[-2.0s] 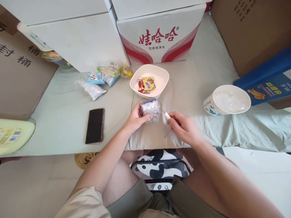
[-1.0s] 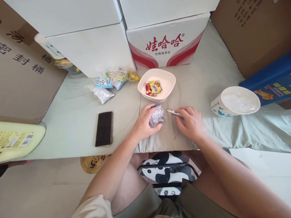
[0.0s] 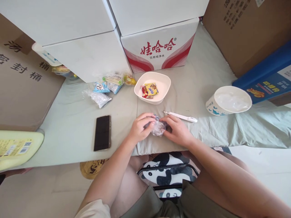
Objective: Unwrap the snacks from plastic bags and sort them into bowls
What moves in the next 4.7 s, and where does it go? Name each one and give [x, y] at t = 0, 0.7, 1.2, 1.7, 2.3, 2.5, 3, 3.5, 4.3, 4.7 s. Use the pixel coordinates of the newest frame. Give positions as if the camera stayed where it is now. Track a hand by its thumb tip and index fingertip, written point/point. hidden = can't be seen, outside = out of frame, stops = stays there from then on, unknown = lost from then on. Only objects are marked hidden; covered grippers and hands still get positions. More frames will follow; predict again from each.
blue snack packets: [157, 127] [155, 121] [158, 122] [157, 119] [157, 118] [156, 119] [158, 119] stops
clear plastic wrap: [157, 127] [151, 119] [156, 121] [155, 118] [155, 123] [151, 127] [155, 129] [156, 130] [156, 132] [157, 133]
left hand: [155, 124]/[156, 123] [146, 114]/[144, 115] [143, 119]/[140, 117] [143, 116]/[143, 115] [137, 123]/[140, 129] [134, 115]/[137, 118] [147, 120]/[148, 119] [148, 119]/[148, 121] [149, 121]/[150, 124] [150, 122]/[151, 124]
right hand: [162, 129]/[158, 122] [166, 126]/[164, 129] [178, 119]/[174, 123] [172, 121]/[168, 114] [172, 123]/[169, 124] [167, 136]/[165, 135] [170, 126]/[165, 119] [170, 127]/[163, 116] [169, 126]/[162, 120] [169, 126]/[163, 121]

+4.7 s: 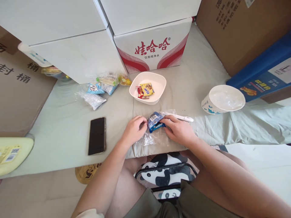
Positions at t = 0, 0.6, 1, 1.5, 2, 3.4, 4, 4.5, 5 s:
blue snack packets: [156, 121] [156, 121] [156, 122] [156, 122] [156, 122] [160, 121] [160, 119] [168, 118] [192, 113]
clear plastic wrap: [153, 134] [153, 134] [153, 134] [153, 134] [154, 135] [148, 129] [148, 127] [149, 129] [145, 125]
left hand: [146, 123]/[147, 125] [146, 124]/[148, 126] [146, 124]/[148, 126] [146, 124]/[147, 127] [147, 124]/[148, 127] [140, 116]/[139, 117] [139, 116]/[139, 118] [132, 113]/[135, 119] [127, 112]/[128, 115]
right hand: [166, 127]/[159, 121] [165, 127]/[159, 121] [164, 128]/[160, 122] [164, 127]/[160, 122] [163, 128]/[160, 123] [165, 130]/[160, 121] [163, 123]/[158, 113] [165, 120]/[163, 112] [196, 114]/[182, 109]

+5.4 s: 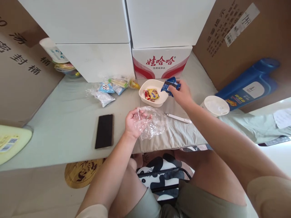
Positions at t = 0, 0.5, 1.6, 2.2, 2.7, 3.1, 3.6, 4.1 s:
blue snack packets: [170, 86] [160, 88] stops
clear plastic wrap: [151, 122] [157, 137] [161, 119] stops
left hand: [138, 110]/[138, 113] [144, 118]/[141, 122] [142, 111]/[138, 104] [143, 111]/[138, 107] [150, 115]/[146, 115] [151, 116]/[148, 116] stops
right hand: [170, 87]/[172, 83] [173, 124]/[164, 114] [181, 111]/[181, 108] [184, 110]/[183, 109] [180, 112]/[179, 112] [176, 116]/[173, 116] [175, 116]/[173, 116] [174, 117]/[171, 117]

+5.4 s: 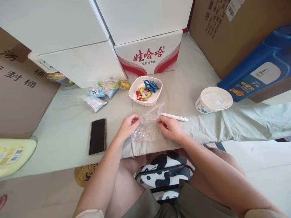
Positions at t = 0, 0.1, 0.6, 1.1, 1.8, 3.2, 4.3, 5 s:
clear plastic wrap: [148, 125] [148, 125] [148, 125] [148, 125] [150, 120] [147, 118] [151, 123] [153, 127]
left hand: [141, 121]/[140, 120] [141, 120]/[140, 120] [141, 121]/[141, 121] [141, 121]/[141, 121] [132, 115]/[130, 108] [121, 111]/[118, 108] [128, 113]/[126, 117] [139, 116]/[137, 120]
right hand: [161, 125]/[156, 125] [161, 125]/[157, 125] [161, 125]/[157, 125] [161, 125]/[156, 126] [171, 114]/[170, 114] [178, 110]/[177, 115] [177, 110]/[176, 114] [175, 113]/[174, 116]

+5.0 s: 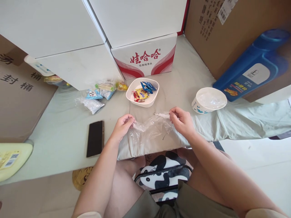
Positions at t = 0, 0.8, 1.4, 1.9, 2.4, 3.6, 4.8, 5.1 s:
clear plastic wrap: [151, 128] [150, 128] [148, 126] [149, 128] [146, 121] [161, 135] [158, 118] [155, 116]
left hand: [137, 118]/[134, 121] [136, 118]/[134, 121] [137, 118]/[135, 122] [135, 116]/[132, 120] [121, 112]/[130, 109] [161, 133]/[158, 122] [161, 119]/[156, 116] [152, 114]/[149, 114]
right hand: [171, 114]/[170, 117] [169, 114]/[168, 117] [165, 118]/[162, 117] [169, 115]/[167, 109] [156, 125]/[159, 125] [161, 125]/[161, 108] [162, 116]/[164, 116] [169, 117]/[163, 117]

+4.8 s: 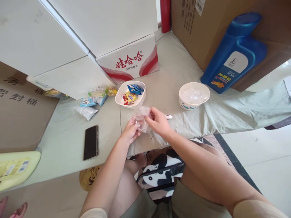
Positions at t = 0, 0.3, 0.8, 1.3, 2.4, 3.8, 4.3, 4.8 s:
clear plastic wrap: [142, 119] [138, 118] [146, 118] [175, 80] [195, 98] stops
bagged snack with green ends: [98, 93] [98, 93] [98, 93] [98, 93] [98, 93] [96, 98] [115, 117] [129, 126]
left hand: [145, 120]/[143, 117] [136, 116]/[134, 116] [145, 117]/[142, 114] [169, 83]/[169, 77] [160, 124]/[154, 131] [125, 129]/[121, 134] [116, 124]/[121, 121] [129, 125]/[131, 120]
right hand: [146, 117]/[147, 117] [150, 118]/[145, 118] [148, 117]/[148, 114] [147, 116]/[144, 117] [150, 133]/[149, 133] [101, 102]/[99, 96] [124, 125]/[120, 117] [141, 137]/[136, 130]

